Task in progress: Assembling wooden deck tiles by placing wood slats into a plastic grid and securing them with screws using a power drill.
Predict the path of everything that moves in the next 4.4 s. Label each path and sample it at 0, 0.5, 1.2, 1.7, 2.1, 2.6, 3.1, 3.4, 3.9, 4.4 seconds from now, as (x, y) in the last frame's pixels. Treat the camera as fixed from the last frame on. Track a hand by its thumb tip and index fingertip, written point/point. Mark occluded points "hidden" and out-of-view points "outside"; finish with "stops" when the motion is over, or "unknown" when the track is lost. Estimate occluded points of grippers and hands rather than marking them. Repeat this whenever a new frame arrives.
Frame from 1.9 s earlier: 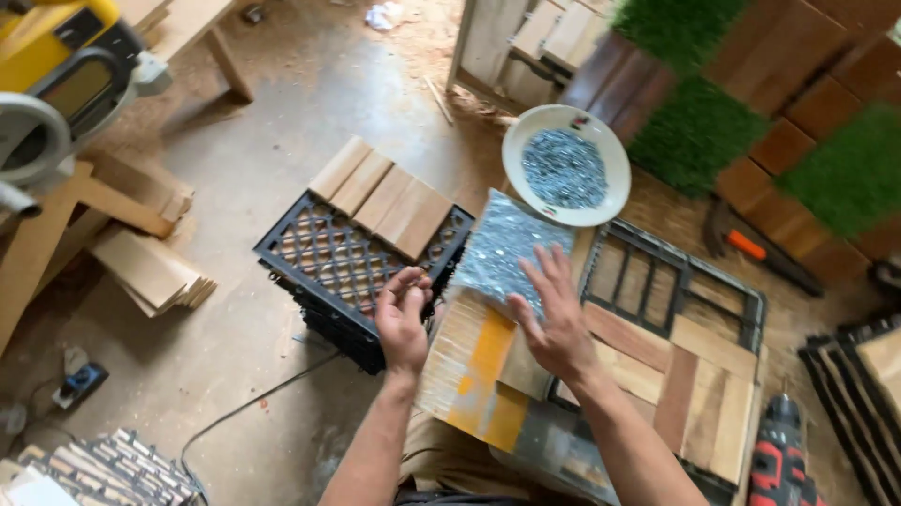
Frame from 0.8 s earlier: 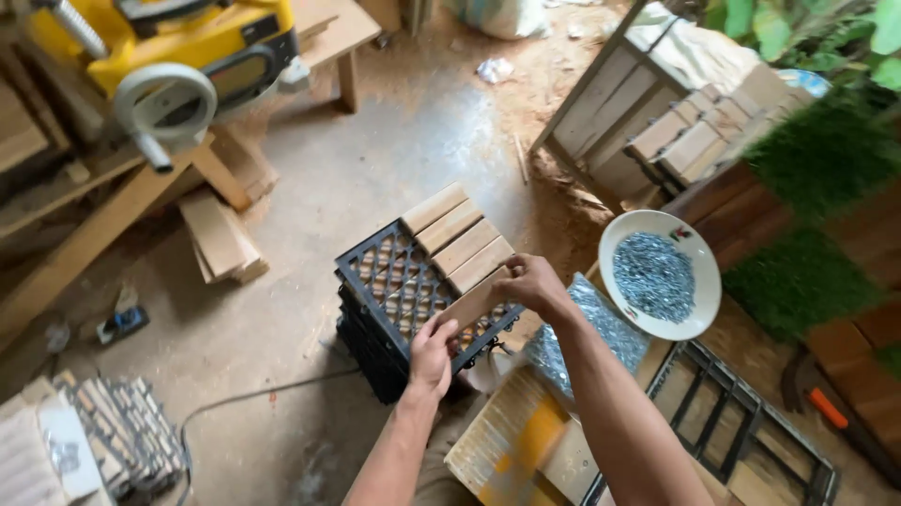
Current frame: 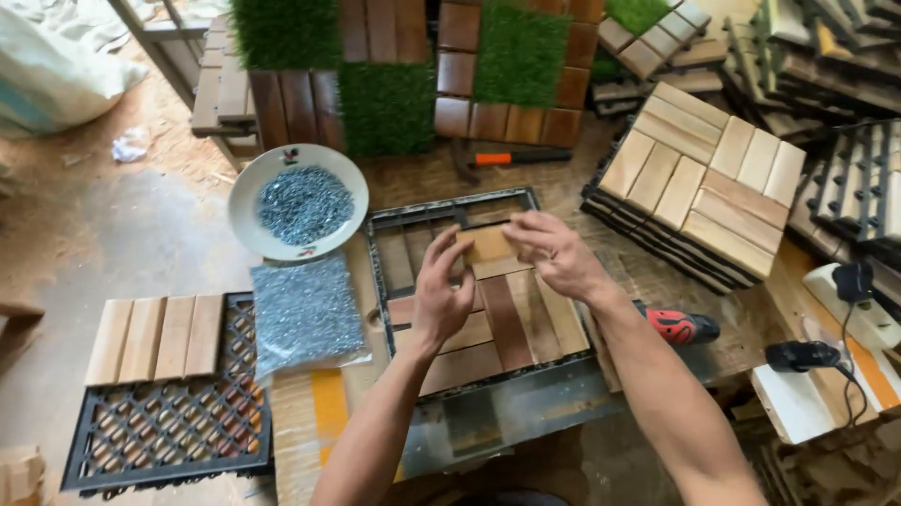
golden-brown wood slat: (487, 246) (499, 229) (493, 229) (509, 234) stops
pale wood slat: (206, 335) (206, 335) (206, 335) (206, 335) (206, 335) (214, 337) (225, 320) (399, 280) (497, 204) (496, 212)
left hand: (466, 268)/(472, 240) (506, 261)/(472, 225) (497, 276)/(480, 230) (411, 387)/(406, 383) (240, 373)/(214, 376) (235, 358)/(193, 377) (185, 356)/(188, 361) (362, 281)/(345, 265) (478, 227)/(476, 199) (487, 235)/(477, 204)
right hand: (520, 255)/(504, 230) (506, 242)/(501, 218) (483, 255)/(494, 215) (370, 335)/(360, 292) (217, 347)/(214, 325) (215, 313)/(213, 287) (240, 297)/(245, 278) (434, 281)/(437, 271) (521, 212)/(510, 191) (505, 236)/(503, 199)

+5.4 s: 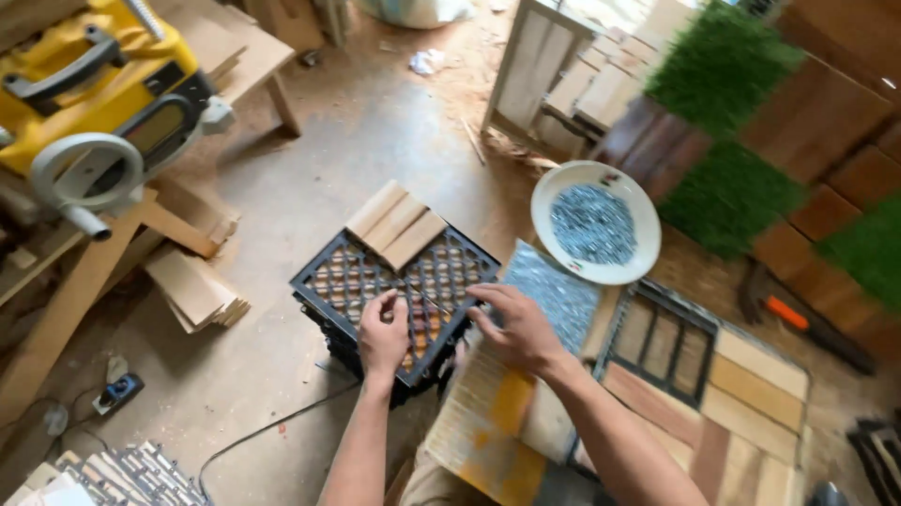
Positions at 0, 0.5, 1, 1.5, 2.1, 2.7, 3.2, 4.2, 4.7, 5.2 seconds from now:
tan wood slat: (414, 239) (408, 245) (438, 280) (668, 360) (697, 353) (714, 356) (709, 399) (678, 334) (656, 340) (670, 337)
left hand: (402, 301)/(397, 293) (407, 280)/(385, 270) (409, 282)/(394, 267) (659, 346)/(654, 297) (705, 338)/(702, 306) (742, 347)/(743, 313) (715, 480)/(721, 484) (641, 363)/(646, 351) (670, 329)/(673, 302) (666, 381)/(667, 356)
right hand: (472, 312)/(466, 292) (414, 252)/(427, 214) (470, 269)/(473, 269) (656, 399)/(681, 375) (686, 391)/(698, 374) (674, 378)/(734, 365) (739, 402)/(702, 374) (644, 346)/(676, 330) (650, 394)/(660, 368) (617, 412)/(638, 384)

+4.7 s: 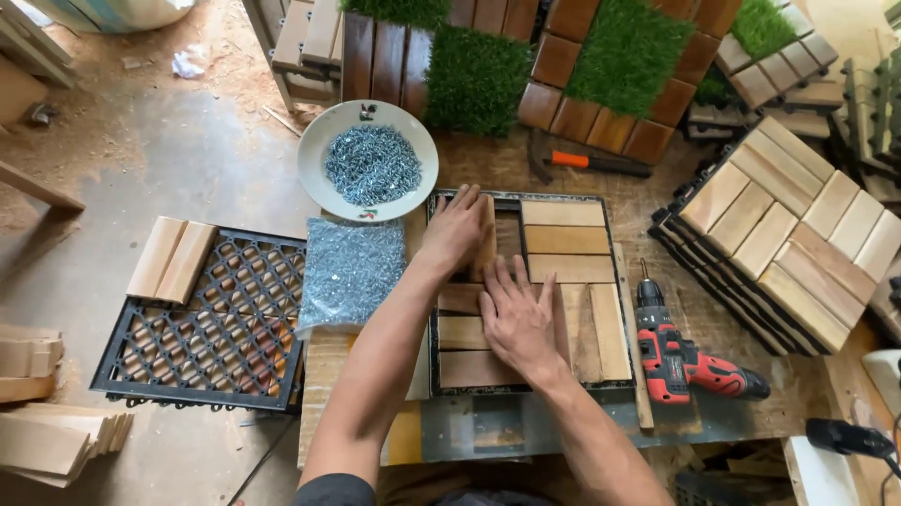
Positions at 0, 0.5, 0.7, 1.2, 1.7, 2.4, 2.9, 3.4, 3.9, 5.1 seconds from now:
light grained wood slat: (186, 261) (186, 261) (186, 261) (186, 261) (182, 265) (340, 242) (511, 228) (512, 256) (505, 236) (505, 236)
left hand: (491, 224)/(485, 198) (495, 273)/(491, 250) (464, 339)/(466, 313) (198, 316)/(151, 315) (221, 296)/(156, 297) (306, 252)/(300, 235) (517, 233)/(500, 208) (526, 224)/(512, 197) (526, 235)/(514, 200) (179, 284)/(125, 285)
right hand: (479, 293)/(481, 266) (470, 321)/(479, 287) (469, 354)/(466, 316) (194, 282)/(190, 257) (191, 270)/(193, 228) (360, 271)/(343, 246) (533, 285)/(518, 252) (520, 293)/(518, 263) (499, 303)/(516, 267) (173, 257)/(169, 225)

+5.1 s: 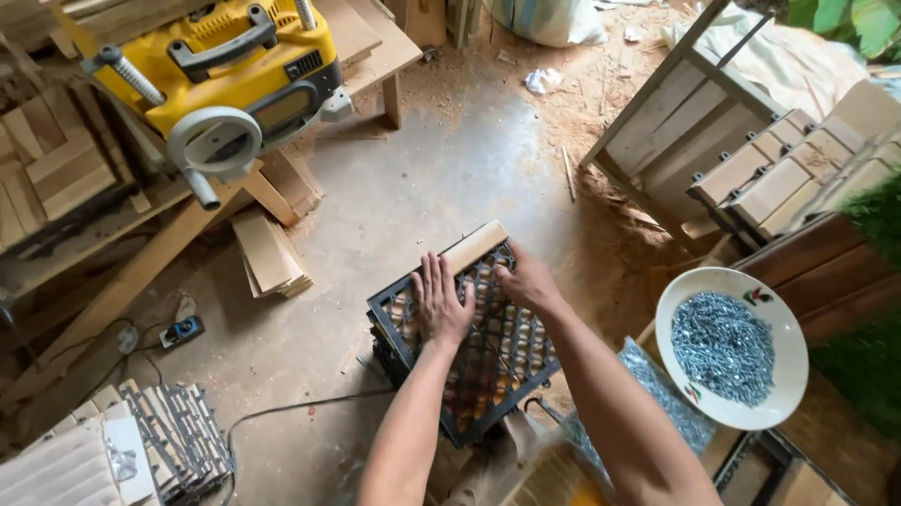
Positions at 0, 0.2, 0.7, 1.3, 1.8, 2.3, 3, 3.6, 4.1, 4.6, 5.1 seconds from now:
cream wood slat: (473, 247) (476, 249) (514, 314) (743, 480) (764, 473) stops
left hand: (472, 283)/(445, 257) (467, 280)/(449, 259) (468, 293)/(479, 311) (765, 446)/(764, 424) (754, 448)/(763, 413) (628, 505)/(633, 465) outside/(612, 483) outside/(614, 469) outside/(611, 465) outside/(614, 476) outside/(613, 485)
right hand: (491, 266)/(502, 237) (490, 258)/(508, 215) (549, 343)/(547, 308) outside (718, 498)/(749, 477) (699, 479)/(775, 476) outside/(755, 494) outside outside outside/(759, 492) outside/(746, 487)

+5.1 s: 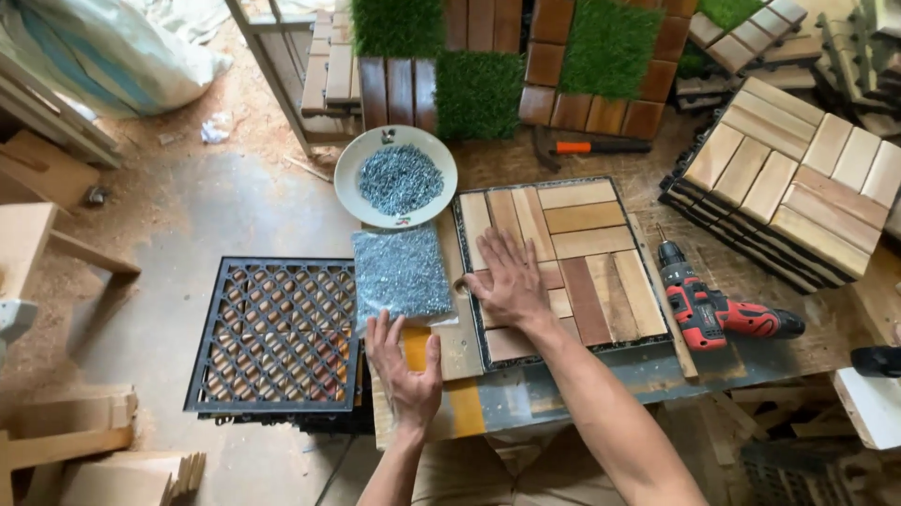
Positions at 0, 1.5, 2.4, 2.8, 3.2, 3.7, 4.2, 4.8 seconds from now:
checkered grass and wood deck tile: (441, 55) (441, 55) (439, 45) (444, 46) (459, 62) (525, 32) (541, 62) (520, 35)
white bowl of screws: (396, 177) (396, 177) (396, 177) (396, 177) (396, 177) (393, 168) (385, 147) (388, 139)
left hand: (433, 340)/(402, 316) (403, 238)/(371, 222) (384, 100)/(364, 81) (396, 88)/(367, 67) (362, 106)/(332, 93) (353, 161)/(351, 170) (346, 146)/(334, 155) (444, 86)/(413, 50)
right hand: (467, 278)/(479, 234) (459, 265)/(471, 232) (497, 106)/(518, 69) (503, 105)/(527, 75) (519, 109)/(527, 83) (581, 99)/(577, 112) (595, 109)/(577, 120) (566, 101)/(590, 68)

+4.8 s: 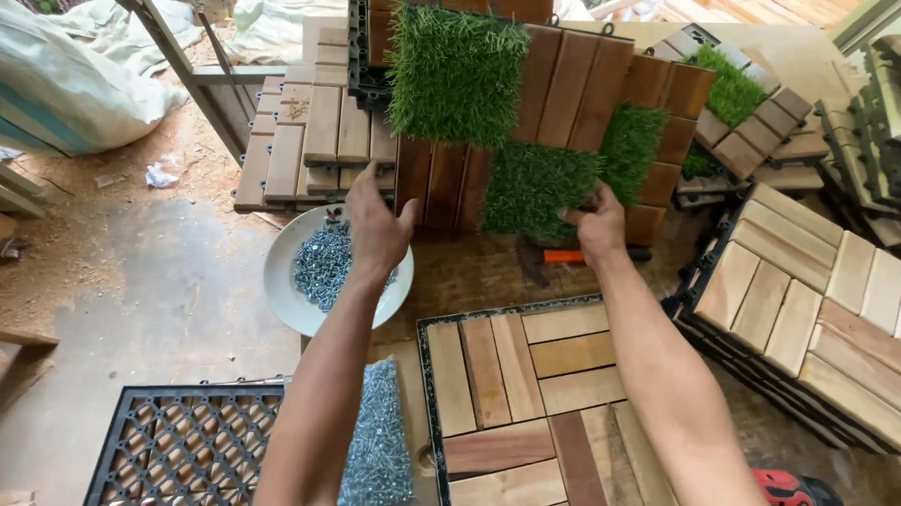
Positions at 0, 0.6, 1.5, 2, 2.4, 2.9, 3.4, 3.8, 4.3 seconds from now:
checkered grass and wood deck tile: (504, 143) (498, 146) (503, 149) (509, 153) (504, 155) (507, 158) (506, 156) (506, 165) (510, 165)
left hand: (411, 204)/(373, 163) (428, 203)/(393, 167) (497, 238)/(503, 195) (351, 244)/(307, 209) (284, 280)/(267, 266) (275, 287)/(267, 278) (274, 285)/(264, 275) (273, 285)/(265, 274) (294, 277)/(269, 267)
right hand: (555, 210)/(583, 175) (570, 223)/(592, 204) (583, 266)/(566, 251) (561, 258)/(556, 238) (460, 260)/(458, 234) (474, 271)/(488, 241) (455, 234)/(448, 219) (411, 231)/(407, 233) (456, 272)/(443, 254)

